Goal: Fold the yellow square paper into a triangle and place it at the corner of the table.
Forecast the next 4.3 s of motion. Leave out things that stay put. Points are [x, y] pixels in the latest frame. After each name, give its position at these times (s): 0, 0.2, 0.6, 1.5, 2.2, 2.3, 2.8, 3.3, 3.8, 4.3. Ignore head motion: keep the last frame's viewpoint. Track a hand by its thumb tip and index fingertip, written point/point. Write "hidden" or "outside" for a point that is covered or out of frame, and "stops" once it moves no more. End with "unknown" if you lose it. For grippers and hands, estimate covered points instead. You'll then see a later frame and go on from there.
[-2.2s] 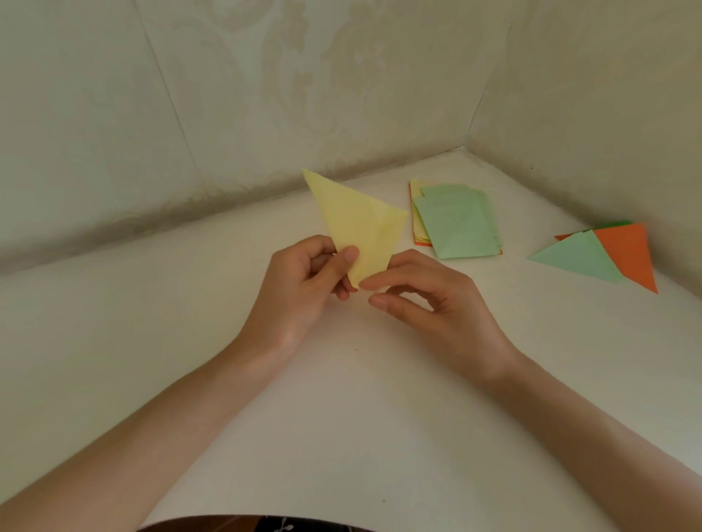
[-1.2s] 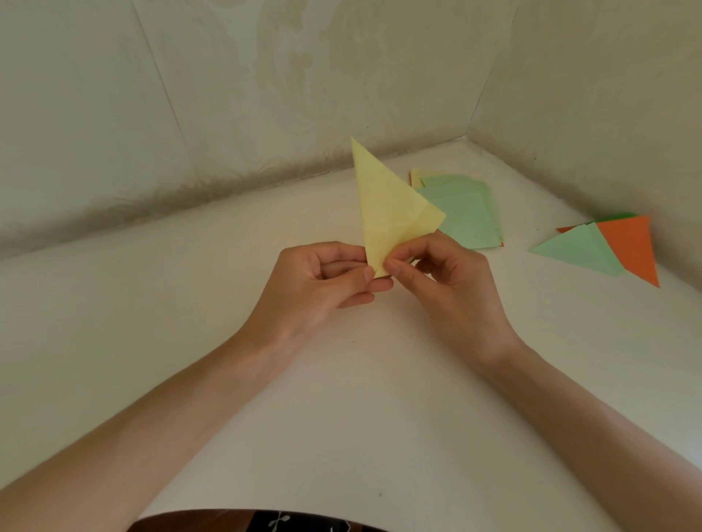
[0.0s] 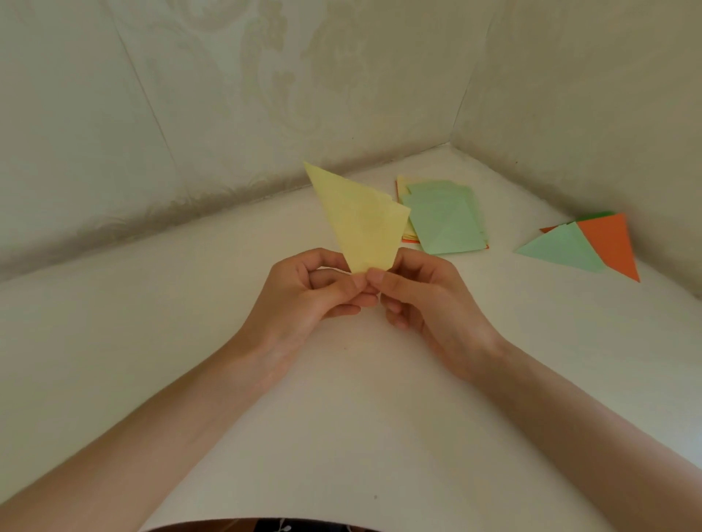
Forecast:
yellow paper sheet: [363, 222] [365, 225] [367, 223] [395, 220] [392, 225] [391, 226] [397, 228] [387, 235] stops
left hand: [365, 280]/[363, 271] [369, 283]/[363, 272] [350, 265]/[355, 276] [370, 277]/[361, 259] [354, 262]/[352, 259] [354, 263]/[347, 260] [353, 266]/[336, 251] [359, 268]/[364, 265] [354, 266]/[365, 267] [356, 267]/[369, 272]
right hand: [364, 276]/[373, 287] [376, 275]/[376, 299] [368, 277]/[372, 253] [386, 259]/[386, 254] [386, 255]/[400, 262] [385, 254]/[403, 264] [387, 251]/[412, 258] [382, 260]/[412, 252] [382, 257]/[407, 225] [384, 258]/[403, 233]

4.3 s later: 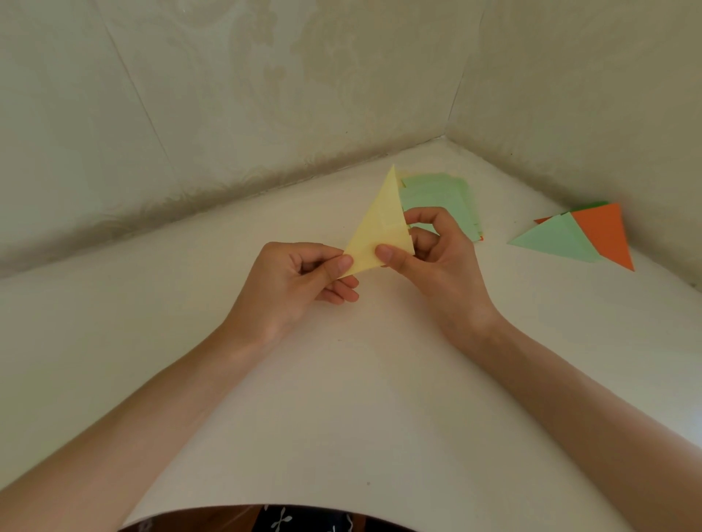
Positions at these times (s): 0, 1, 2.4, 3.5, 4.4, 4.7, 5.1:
yellow paper sheet: [382, 229] [386, 236] [388, 259] [360, 211] [383, 229] [381, 228] [380, 233]
left hand: [349, 260]/[362, 264] [359, 265]/[358, 275] [346, 278]/[359, 248] [320, 238]/[331, 234] [340, 261]/[345, 243] [339, 265]/[347, 246] [331, 238]/[350, 248]
right hand: [377, 251]/[395, 225] [393, 264]/[384, 274] [405, 230]/[414, 202] [368, 275]/[366, 234] [379, 251]/[402, 231] [377, 247]/[398, 219] [378, 248]/[390, 233]

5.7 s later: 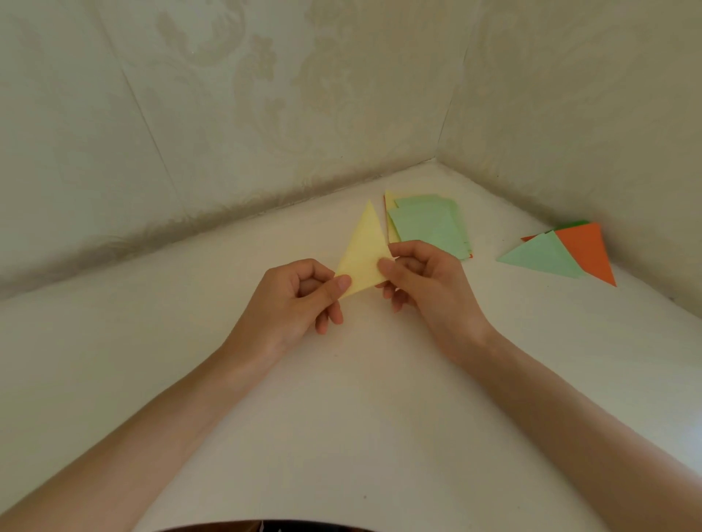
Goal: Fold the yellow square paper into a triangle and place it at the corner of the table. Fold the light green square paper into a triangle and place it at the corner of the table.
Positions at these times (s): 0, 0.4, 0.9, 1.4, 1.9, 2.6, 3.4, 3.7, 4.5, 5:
yellow paper sheet: [365, 255] [395, 321] [379, 308] [377, 308] [378, 306] [366, 306] [368, 310] [359, 310] [378, 296] [536, 257]
left hand: [348, 273]/[343, 294] [371, 334]/[379, 328] [353, 336]/[369, 327] [361, 344]/[372, 326] [369, 360]/[369, 321] [355, 354]/[365, 327] [359, 357]/[369, 322] [361, 359]/[378, 317] [363, 319]/[367, 274] [422, 300]/[419, 279]
right hand: [383, 254]/[377, 259] [375, 285]/[361, 286] [432, 327]/[384, 319] [437, 332]/[401, 319] [437, 341]/[405, 320] [416, 307]/[367, 286] [407, 323]/[377, 299] [384, 312]/[353, 282] [405, 303]/[415, 301] [572, 262]/[586, 243]

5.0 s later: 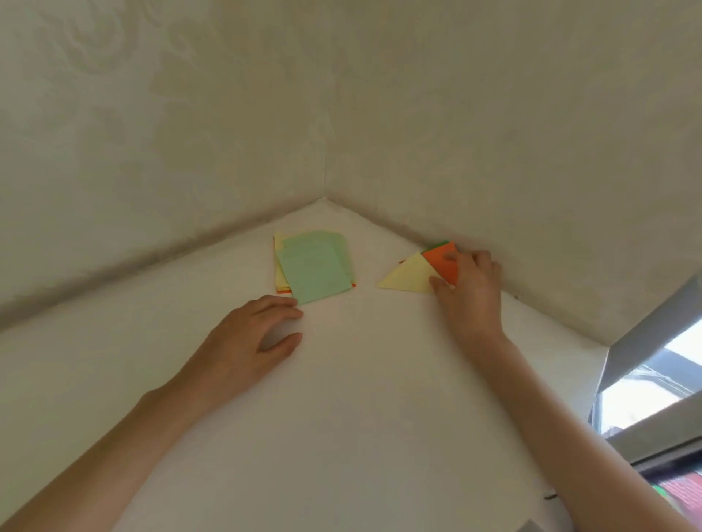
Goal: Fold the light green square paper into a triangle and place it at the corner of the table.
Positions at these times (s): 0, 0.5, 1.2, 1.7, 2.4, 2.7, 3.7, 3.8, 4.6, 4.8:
light green paper sheet: [315, 270] [309, 261] [231, 307] [243, 321] [233, 324] [236, 339] [225, 364] [226, 362] [224, 352] [225, 354]
left hand: [300, 336]/[306, 314] [299, 312]/[292, 295] [188, 290]/[221, 305] [210, 320]/[219, 303] [225, 346]/[232, 316] [227, 368]/[243, 332] [231, 339]/[233, 324] [228, 336]/[231, 323] [224, 328]/[226, 311] [226, 328]/[226, 316]
right hand: [438, 278]/[447, 260] [318, 282]/[316, 281] [275, 299]/[272, 309] [286, 300]/[274, 296] [267, 326]/[258, 327] [266, 331]/[274, 343] [254, 337]/[264, 331] [259, 333]/[268, 308] [267, 320]/[266, 318] [266, 320]/[265, 318]

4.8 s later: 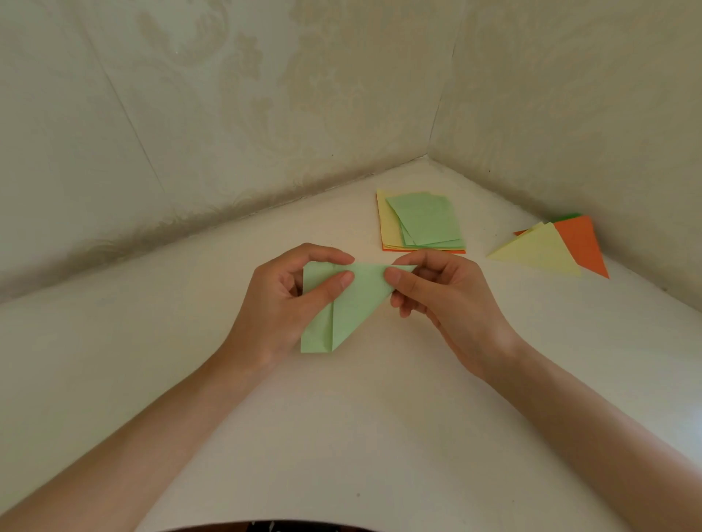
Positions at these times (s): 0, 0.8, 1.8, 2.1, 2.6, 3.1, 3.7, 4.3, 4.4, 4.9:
light green paper sheet: [348, 302] [348, 336] [363, 350] [363, 348] [358, 331] [366, 321] [367, 322] [356, 320] [357, 320] [350, 333]
left hand: [353, 276]/[354, 264] [357, 303]/[355, 303] [361, 320]/[370, 318] [365, 317]/[371, 316] [330, 297]/[346, 304] [366, 354]/[362, 354] [359, 360]/[359, 356] [343, 390]/[355, 364] [342, 389]/[357, 365] [338, 363]/[343, 339]
right hand: [386, 275]/[387, 272] [380, 293]/[380, 300] [438, 347]/[372, 341] [420, 381]/[373, 374] [382, 360]/[383, 354] [378, 350]/[385, 355] [376, 350]/[384, 351] [373, 354]/[376, 342] [373, 357]/[374, 342] [371, 369]/[367, 348]

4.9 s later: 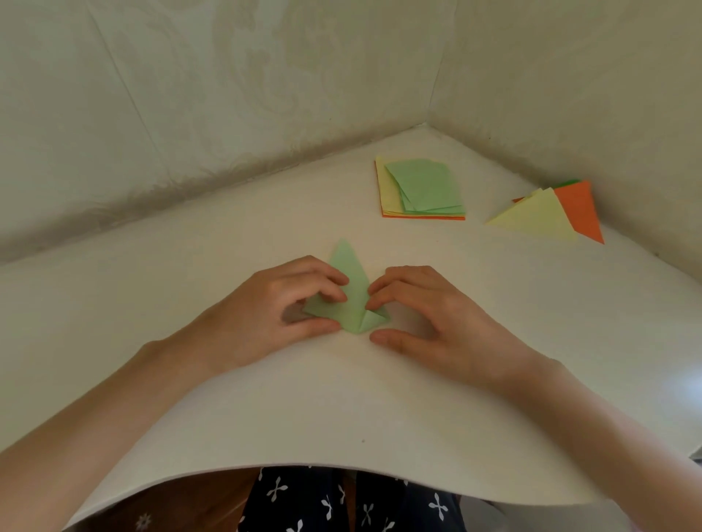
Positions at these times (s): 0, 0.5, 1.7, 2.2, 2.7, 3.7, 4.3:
light green paper sheet: [352, 294] [347, 288] [340, 279] [338, 288] [342, 297] [332, 286] [344, 295]
left hand: [341, 322]/[345, 301] [340, 309]/[332, 304] [312, 308]/[342, 304] [296, 307]/[324, 308] [320, 301]/[343, 256] [307, 261]/[297, 286] [325, 269]/[328, 302]
right hand: [373, 327]/[369, 309] [382, 312]/[376, 313] [394, 296]/[357, 287] [409, 304]/[377, 311] [386, 292]/[372, 263] [375, 303]/[362, 298] [393, 277]/[384, 270]

